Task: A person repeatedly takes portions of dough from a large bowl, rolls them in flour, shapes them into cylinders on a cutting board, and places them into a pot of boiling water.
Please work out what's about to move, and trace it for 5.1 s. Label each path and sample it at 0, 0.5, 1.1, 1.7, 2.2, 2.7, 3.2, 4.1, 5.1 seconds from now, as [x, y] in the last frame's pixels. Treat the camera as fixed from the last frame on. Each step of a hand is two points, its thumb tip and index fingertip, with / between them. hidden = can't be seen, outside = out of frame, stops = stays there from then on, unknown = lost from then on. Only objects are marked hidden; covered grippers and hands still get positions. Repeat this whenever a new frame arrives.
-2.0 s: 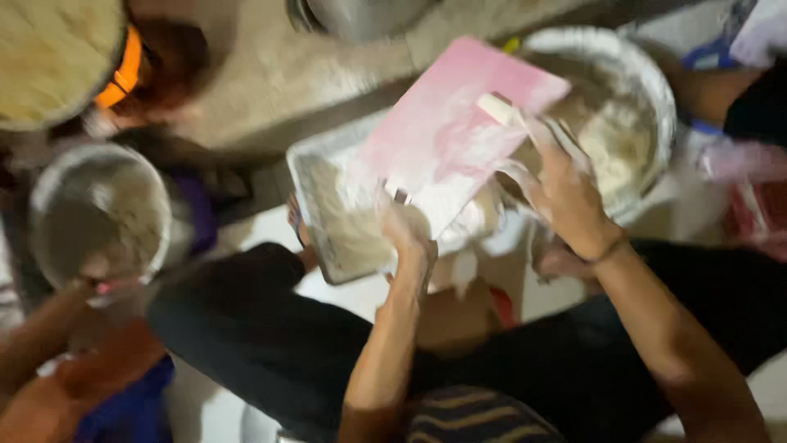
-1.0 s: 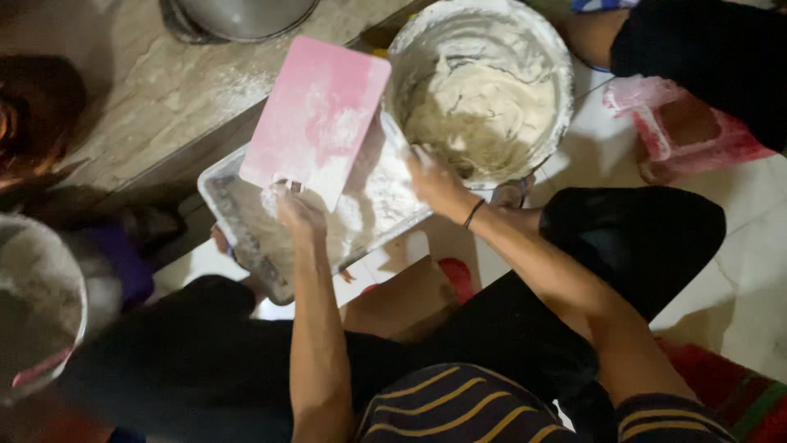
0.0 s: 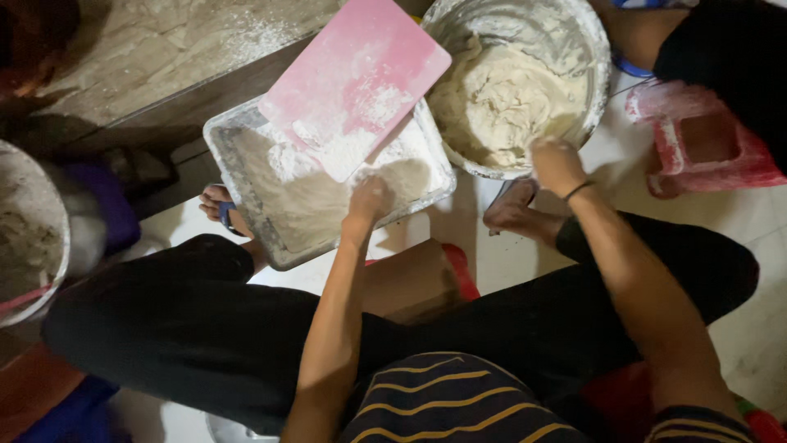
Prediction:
pink cutting board: [354, 84] [354, 84] [354, 84] [354, 84] [395, 86] [389, 102] [399, 91] [401, 97] outside
small dough piece: hidden [466, 146] [421, 125] [413, 132] [402, 112] [417, 117] [415, 104] [429, 102] outside
left hand: [401, 193]/[389, 185] [448, 133]/[464, 135] [416, 134]/[418, 132] [341, 160]/[365, 166] [315, 148]/[323, 142] [294, 153]/[302, 143] [298, 144]/[309, 133] [295, 146]/[306, 138] [196, 33]/[203, 43]
right hand: [527, 167]/[531, 156] [542, 146]/[535, 142] [541, 143]/[541, 131] [426, 118]/[429, 128] [400, 151]/[391, 131] [420, 151]/[415, 114] [408, 167]/[410, 123] [409, 171]/[423, 109] [464, 116]/[469, 117]

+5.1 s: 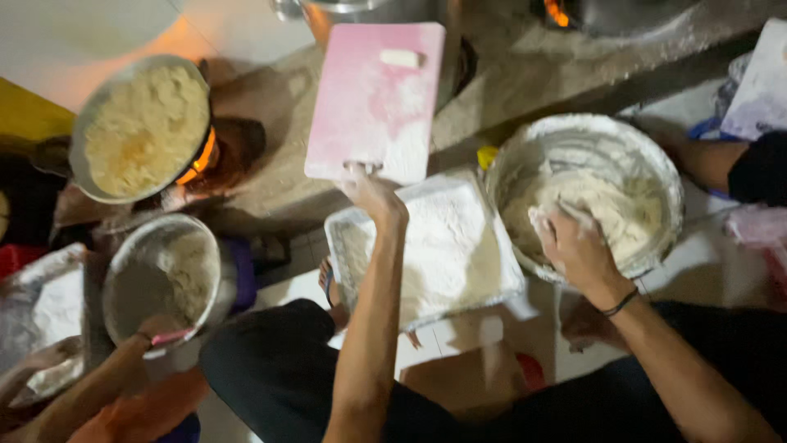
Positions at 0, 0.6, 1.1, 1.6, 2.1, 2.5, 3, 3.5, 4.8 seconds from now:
pink cutting board: [375, 102] [429, 191] [449, 196] [449, 196] [449, 196] [449, 196] [449, 196] [446, 198] [475, 208]
small dough piece: hidden hidden hidden hidden [533, 249] [527, 235] [451, 263] [494, 235] [491, 226]
left hand: [350, 166]/[352, 171] [392, 238]/[390, 236] [430, 275]/[430, 274] [484, 293]/[472, 285] [524, 247]/[532, 240] [510, 227]/[517, 226] [432, 248]/[447, 257] [404, 230]/[407, 231] [384, 231]/[396, 224]
right hand: [539, 228]/[544, 229] [595, 269]/[597, 266] [565, 266]/[567, 271] [580, 272]/[582, 271] [594, 263]/[585, 243] [611, 245]/[619, 251] [540, 279]/[540, 276] [496, 223]/[493, 219] [491, 263]/[493, 221]

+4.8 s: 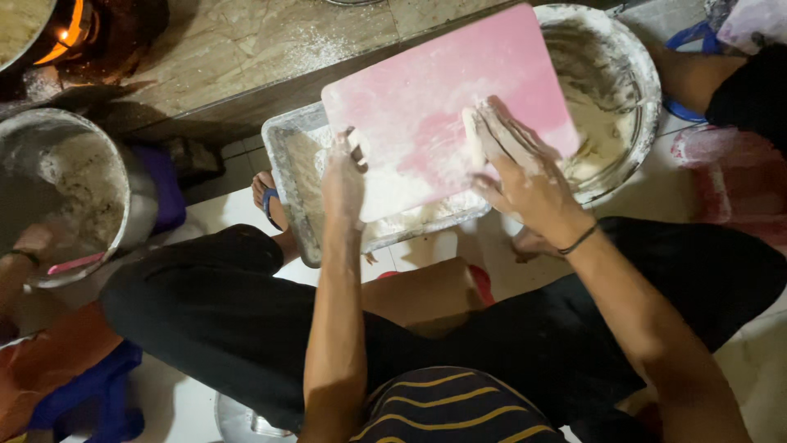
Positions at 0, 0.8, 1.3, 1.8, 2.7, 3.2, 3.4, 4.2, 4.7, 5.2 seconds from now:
pink cutting board: [449, 113] outside [344, 32] [413, 105] [413, 105] [413, 105] [413, 105] [413, 105] [443, 109] [451, 107]
small dough piece: [473, 138] outside hidden hidden hidden hidden hidden hidden hidden hidden
small dough piece: hidden hidden hidden hidden hidden [507, 163] [506, 155] [463, 157] [469, 130] [469, 128]
dough-coated spoon: hidden hidden hidden hidden hidden [543, 160] [561, 156] hidden hidden hidden
left hand: [338, 139]/[353, 130] [307, 85]/[309, 89] [322, 119]/[317, 120] [341, 162]/[342, 158] [446, 207]/[438, 195] [496, 149]/[508, 148] [479, 141]/[487, 143] [410, 159]/[418, 168] [368, 150]/[374, 147] [348, 146]/[357, 138]
right hand: [468, 183]/[477, 131] [526, 149]/[528, 138] [575, 161]/[584, 159] [542, 175]/[552, 171] [564, 194]/[572, 180] [580, 176]/[574, 140] [604, 168]/[606, 160] [474, 140]/[469, 156] [458, 155]/[452, 129] [464, 162]/[460, 134]

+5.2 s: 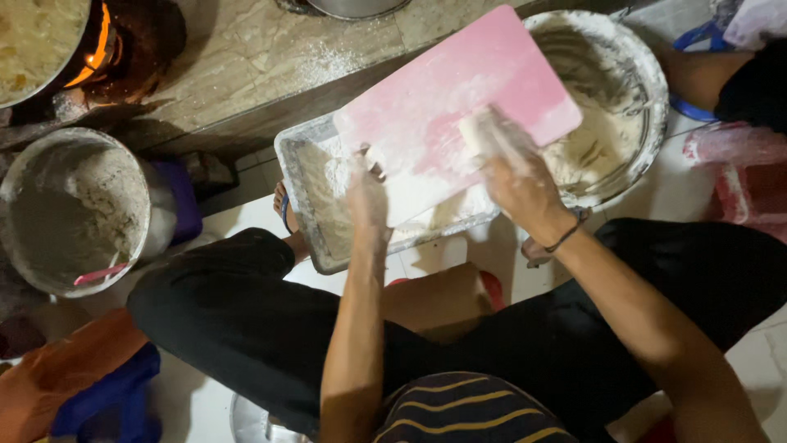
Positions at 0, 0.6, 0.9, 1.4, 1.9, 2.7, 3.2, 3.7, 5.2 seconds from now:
pink cutting board: [455, 116] [461, 120] [457, 139] [475, 128] [449, 137] outside [412, 111] stops
small dough piece: [473, 135] [480, 143] [475, 170] [494, 145] [499, 148] outside hidden hidden hidden
left hand: [355, 156]/[364, 147] [356, 160]/[363, 148] [349, 153]/[359, 146] [360, 158]/[369, 149] [345, 156]/[359, 150] [297, 43]/[294, 40] [350, 158]/[356, 153] [432, 221]/[430, 223] [464, 151]/[464, 147]
right hand: [469, 168]/[464, 141] [466, 190]/[479, 140] [473, 198]/[479, 150] [466, 205]/[489, 133] [485, 190]/[504, 132] [548, 169]/[553, 172] [556, 194]/[560, 185] [513, 178]/[512, 172] [576, 187]/[578, 176]

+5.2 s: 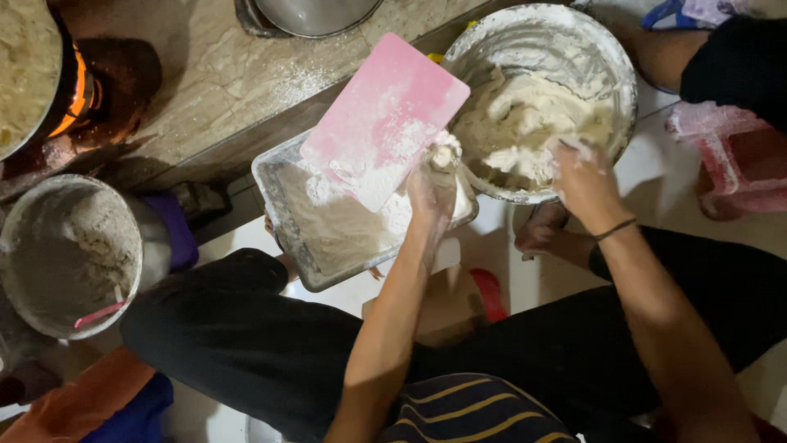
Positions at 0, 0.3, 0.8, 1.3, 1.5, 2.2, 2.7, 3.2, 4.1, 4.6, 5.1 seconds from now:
pink cutting board: [385, 121] [385, 121] [385, 121] [390, 125] [420, 125] [429, 126] [428, 126] [423, 147] [415, 152] [361, 103] outside
small dough piece: [445, 155] [406, 186] [392, 187] [443, 145] [421, 161] [431, 151] [420, 147] [428, 181] [440, 172] [393, 51] outside
left hand: [436, 155]/[436, 150] [383, 177]/[399, 183] [361, 188]/[380, 189] [342, 167]/[349, 168] [341, 179]/[354, 176] [342, 176]/[348, 168] [338, 177]/[345, 167] [321, 177]/[329, 168] [315, 171]/[323, 166] [314, 184]/[323, 181] [243, 54]/[239, 56]
right hand: [555, 175]/[555, 164] [520, 203]/[523, 188] [442, 188]/[445, 184] [447, 133]/[445, 148] [421, 181]/[410, 158] [434, 188]/[416, 165] [425, 190]/[420, 155] [434, 209]/[424, 161] [437, 209]/[430, 154] [439, 146]/[461, 128] [523, 159]/[529, 157]

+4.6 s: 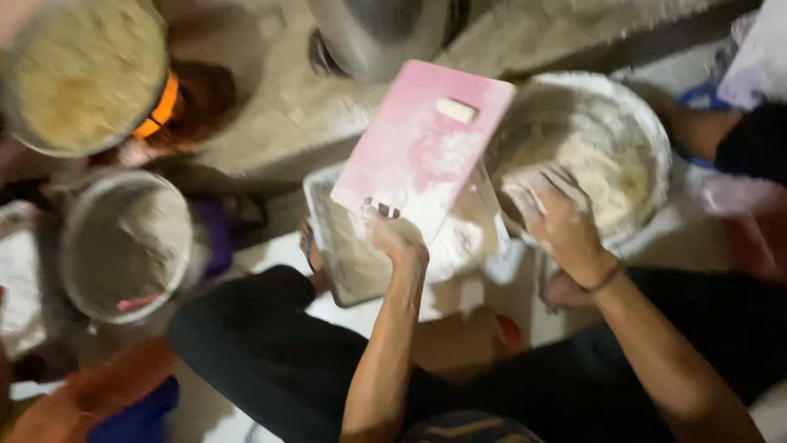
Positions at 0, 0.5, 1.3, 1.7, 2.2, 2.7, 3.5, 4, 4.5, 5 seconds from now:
pink cutting board: [423, 150] [339, 39] [439, 170] [439, 170] [439, 170] [439, 170] [439, 170] [439, 170] [479, 171] [475, 180]
small dough piece: [456, 111] outside hidden hidden hidden hidden hidden hidden hidden hidden
small dough piece: hidden hidden hidden hidden [512, 220] [504, 211] [442, 234] [493, 209] [479, 199] [489, 195]
left hand: [367, 213]/[375, 213] [333, 98]/[329, 99] [399, 240]/[396, 236] [454, 266]/[444, 265] [498, 212]/[501, 213] [483, 195]/[493, 190] [426, 223]/[438, 235] [438, 226]/[442, 225] [398, 212]/[402, 206] [388, 215]/[393, 204]
right hand: [497, 193]/[518, 180] [565, 218]/[571, 217] [554, 240]/[558, 231] [566, 245]/[564, 241] [581, 237]/[573, 208] [583, 225]/[577, 214] [532, 242]/[533, 226] [508, 199]/[500, 198] [477, 223]/[467, 208] [485, 219]/[488, 190]

